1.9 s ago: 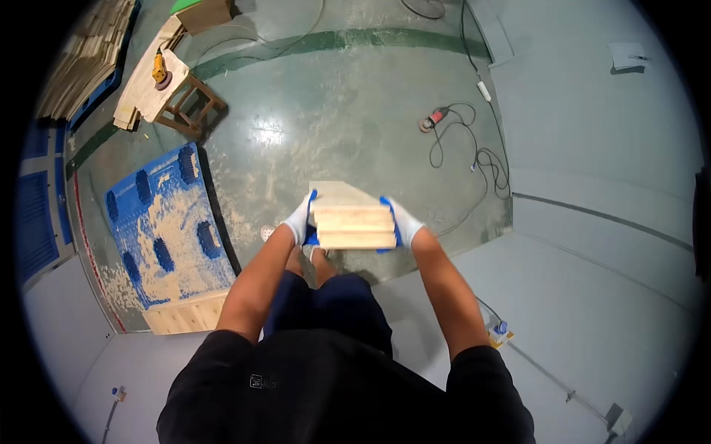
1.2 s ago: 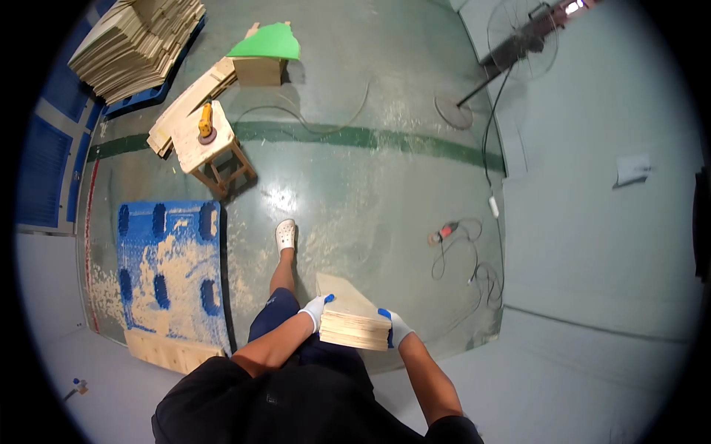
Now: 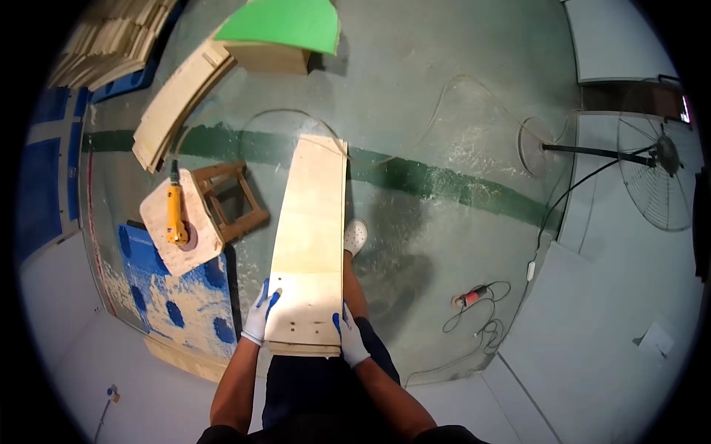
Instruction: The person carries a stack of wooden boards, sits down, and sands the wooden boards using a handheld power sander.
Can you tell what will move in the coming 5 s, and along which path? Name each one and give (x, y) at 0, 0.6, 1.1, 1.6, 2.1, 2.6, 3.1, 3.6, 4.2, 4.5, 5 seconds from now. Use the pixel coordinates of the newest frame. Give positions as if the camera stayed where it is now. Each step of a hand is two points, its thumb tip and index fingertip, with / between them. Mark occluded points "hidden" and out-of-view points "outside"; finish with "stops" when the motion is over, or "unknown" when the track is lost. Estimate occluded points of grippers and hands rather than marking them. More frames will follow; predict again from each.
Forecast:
stack of curved plywood boards: (311, 246) (308, 234) (315, 236) (317, 233) (332, 190) (334, 123) stops
left hand: (275, 292)/(274, 280) (270, 294)/(265, 279) (281, 287)/(279, 275) (291, 285)/(290, 278) (307, 203)/(304, 196) (296, 257)/(291, 251) (219, 176)/(222, 171) (314, 264)/(308, 265) outside outside outside
right hand: (336, 311)/(338, 299) (328, 318)/(334, 306) (337, 306)/(348, 294) (335, 298)/(337, 296) (349, 213)/(348, 214) (364, 292)/(369, 289) (453, 331)/(453, 331) (583, 127)/(576, 123) (569, 71)/(565, 75) outside/(539, 5) outside

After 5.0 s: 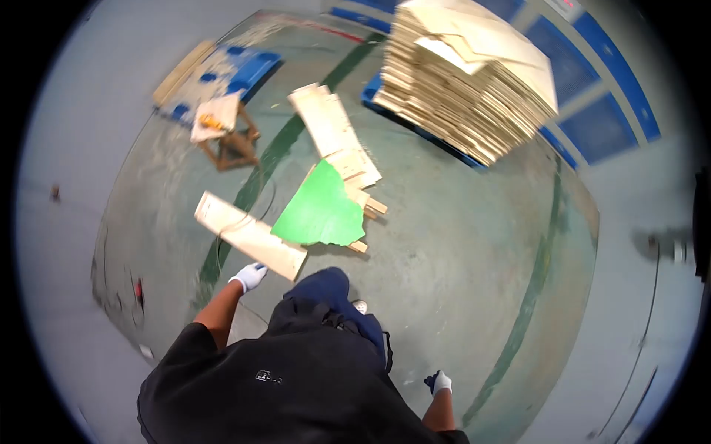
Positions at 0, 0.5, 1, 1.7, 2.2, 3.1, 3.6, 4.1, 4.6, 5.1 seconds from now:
left hand: (266, 268)/(265, 268) (282, 278)/(280, 283) (320, 258)/(317, 264) (336, 211)/(331, 222) (277, 147)/(278, 154) (217, 164)/(219, 167) (224, 157)/(220, 156) (231, 155)/(226, 153) (258, 266)/(261, 273) (288, 264)/(292, 262)
right hand: (438, 368)/(432, 367) (436, 239)/(437, 237) (458, 192)/(457, 193) (425, 118)/(418, 123) (376, 107)/(378, 113) (244, 112)/(249, 119) (247, 154)/(246, 157) (259, 156)/(257, 155) (255, 147)/(252, 146) (217, 127)/(213, 124)

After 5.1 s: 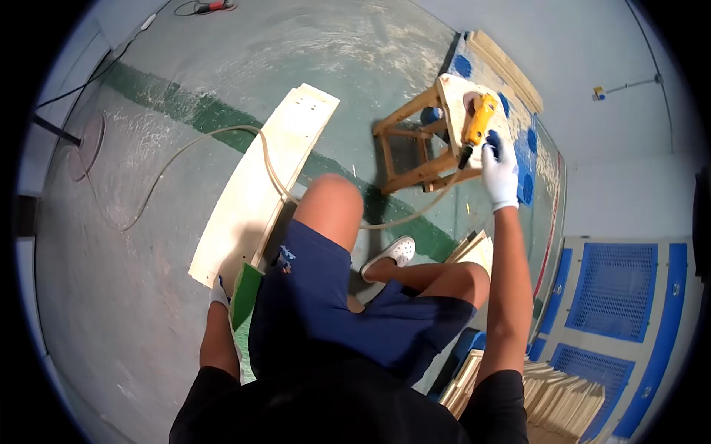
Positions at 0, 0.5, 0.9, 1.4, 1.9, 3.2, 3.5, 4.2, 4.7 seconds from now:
single curved plywood board: hidden (265, 176) (264, 174) (264, 172) (264, 173) (49, 160) hidden (470, 137) (448, 128)
yellow handheld power sander: (480, 119) (482, 116) (507, 144) (512, 178) (514, 184) (500, 180) (507, 185) (534, 237) (533, 232)
left hand: (215, 269)/(223, 270) (214, 275)/(220, 285) (216, 273)/(223, 279) (220, 269)/(233, 272) (218, 276)/(233, 277) unknown
right hand: (487, 143)/(491, 132) (468, 114)/(472, 119) (498, 137)/(497, 135) (516, 170)/(508, 162) (521, 176)/(515, 164) (502, 169)/(499, 163) (508, 175)/(506, 166) (536, 230)/(534, 221) (527, 223)/(528, 220)

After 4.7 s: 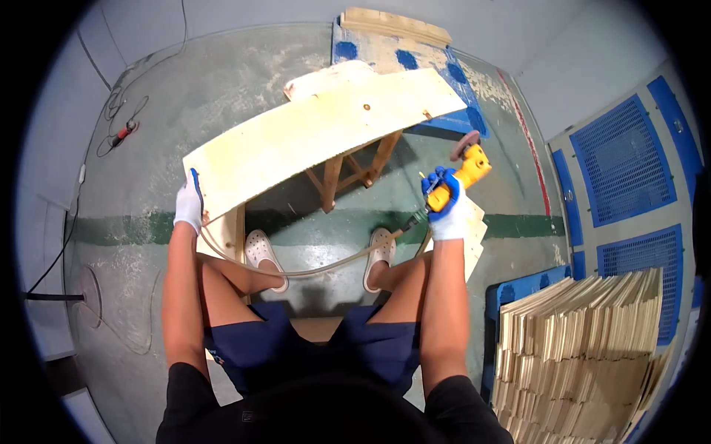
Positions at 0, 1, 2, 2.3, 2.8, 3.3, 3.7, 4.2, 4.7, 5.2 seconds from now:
single curved plywood board: (320, 131) (336, 147) (322, 144) (321, 140) (320, 140) (317, 138) (320, 138) (331, 133) stops
yellow handheld power sander: (460, 178) (465, 161) (446, 162) (435, 160) (426, 153) (407, 148) (378, 160) (386, 158) (386, 156) (375, 154)
left hand: (188, 167)/(205, 176) (189, 133)/(187, 149) (178, 149)/(179, 167) (176, 151)/(178, 168) (179, 152)/(180, 170) (179, 156)/(181, 169) (186, 166)/(184, 154) (211, 162)/(210, 144) (222, 161)/(220, 146) (233, 164)/(235, 147)
right hand: (447, 174)/(448, 168) (451, 169)/(453, 167) (434, 173)/(437, 172) (423, 174)/(431, 173) (416, 168)/(426, 168) (398, 166)/(410, 163) (376, 177)/(387, 170) (381, 174)/(394, 167) (380, 174)/(393, 168) (369, 174)/(383, 166)

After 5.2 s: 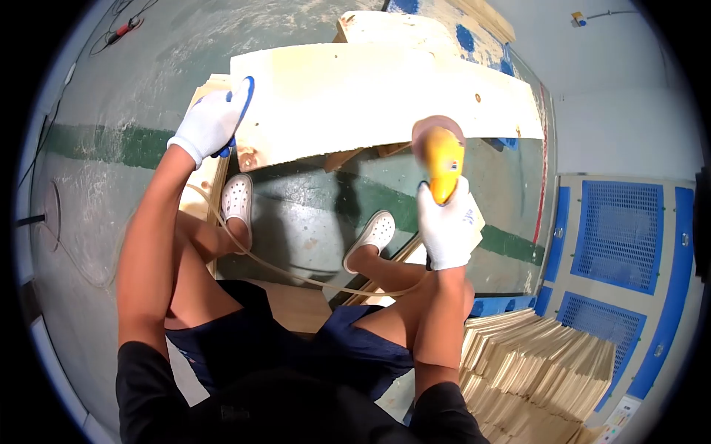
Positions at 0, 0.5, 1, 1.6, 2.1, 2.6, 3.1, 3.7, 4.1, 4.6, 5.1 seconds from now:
single curved plywood board: (383, 97) (377, 80) (386, 97) (393, 99) (394, 98) (400, 100) (401, 100) (396, 95) (388, 90) (381, 91) (407, 92)
yellow handheld power sander: (442, 161) (446, 163) (451, 161) (398, 177) (373, 186) (373, 186) (458, 164) (425, 152) (407, 144) (346, 163) (448, 170)
left hand: (236, 103)/(245, 79) (259, 55)/(249, 49) (261, 64)/(260, 45) (259, 69)/(269, 49) (264, 70)/(274, 51) (266, 74)/(280, 52) (282, 56)/(268, 58) (272, 69)/(287, 49) (282, 56)/(273, 58) (286, 52)/(271, 63) (280, 63)/(276, 70)
right hand: (427, 184)/(444, 178) (430, 182)/(444, 181) (430, 181)/(445, 180) (391, 202)/(409, 191) (372, 213)/(388, 197) (373, 215)/(387, 197) (451, 186)/(460, 179) (417, 182)/(434, 172) (398, 173)/(417, 160) (343, 193)/(366, 176) (428, 186)/(435, 175)

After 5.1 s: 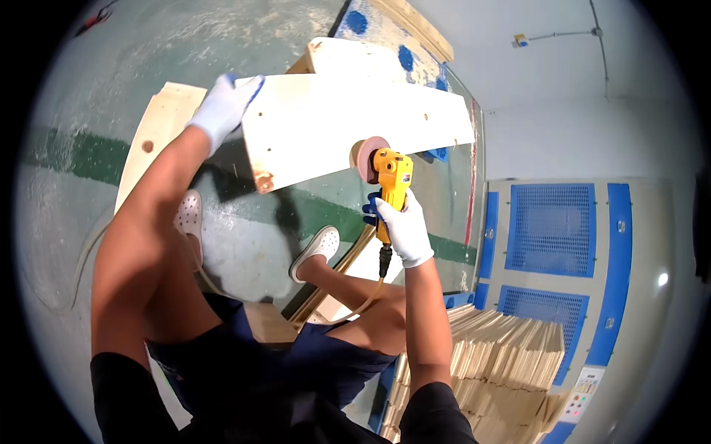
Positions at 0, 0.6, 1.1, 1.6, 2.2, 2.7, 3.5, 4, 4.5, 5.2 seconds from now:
single curved plywood board: (358, 118) (300, 99) (304, 104) (305, 108) (306, 97) (308, 92) (307, 96) (304, 94) (310, 98) (290, 85)
yellow handheld power sander: (391, 183) (385, 187) (443, 199) (380, 193) (437, 214) (441, 210) (401, 166) (373, 148) (383, 160) (427, 203)
left hand: (251, 87)/(241, 93) (93, 91)/(104, 84) (183, 64)/(194, 72) (175, 63)/(188, 62) (172, 59)/(183, 61) (170, 62)/(180, 61) (185, 57)/(195, 63) (187, 60)/(196, 70) (179, 61)/(193, 68) (148, 46)/(155, 47)
right hand: (375, 198)/(380, 188) (381, 208)/(389, 195) (432, 202)/(432, 202) (373, 214)/(381, 204) (423, 221)/(427, 221) (430, 217)/(434, 218) (400, 186)/(404, 178) (373, 168)/(382, 157) (373, 179)/(387, 166) (420, 219)/(426, 213)

